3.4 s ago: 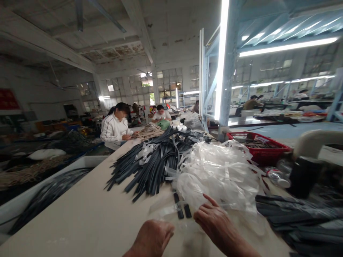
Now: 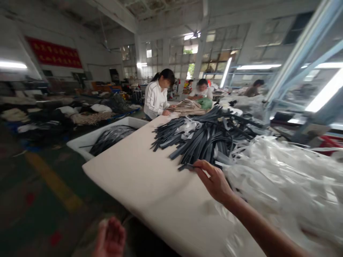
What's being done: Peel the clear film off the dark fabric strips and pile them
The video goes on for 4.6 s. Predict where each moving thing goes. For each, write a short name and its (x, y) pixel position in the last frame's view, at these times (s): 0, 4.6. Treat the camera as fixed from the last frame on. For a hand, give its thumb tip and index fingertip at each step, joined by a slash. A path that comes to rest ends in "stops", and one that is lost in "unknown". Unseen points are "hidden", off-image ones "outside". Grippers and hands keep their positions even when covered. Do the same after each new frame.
clear plastic film sleeve: (104, 223) outside
dark fabric strip: (189, 167) outside
left hand: (113, 226)/(114, 220) outside
right hand: (195, 169)/(191, 170) outside

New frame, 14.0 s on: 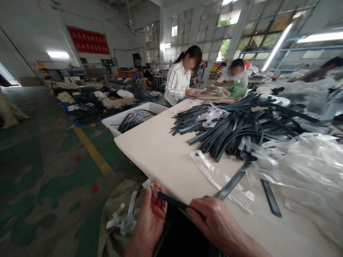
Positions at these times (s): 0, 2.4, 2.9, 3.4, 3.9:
clear plastic film sleeve: (147, 184) hidden hidden hidden (167, 220)
dark fabric strip: (180, 204) hidden hidden (179, 236) (175, 241)

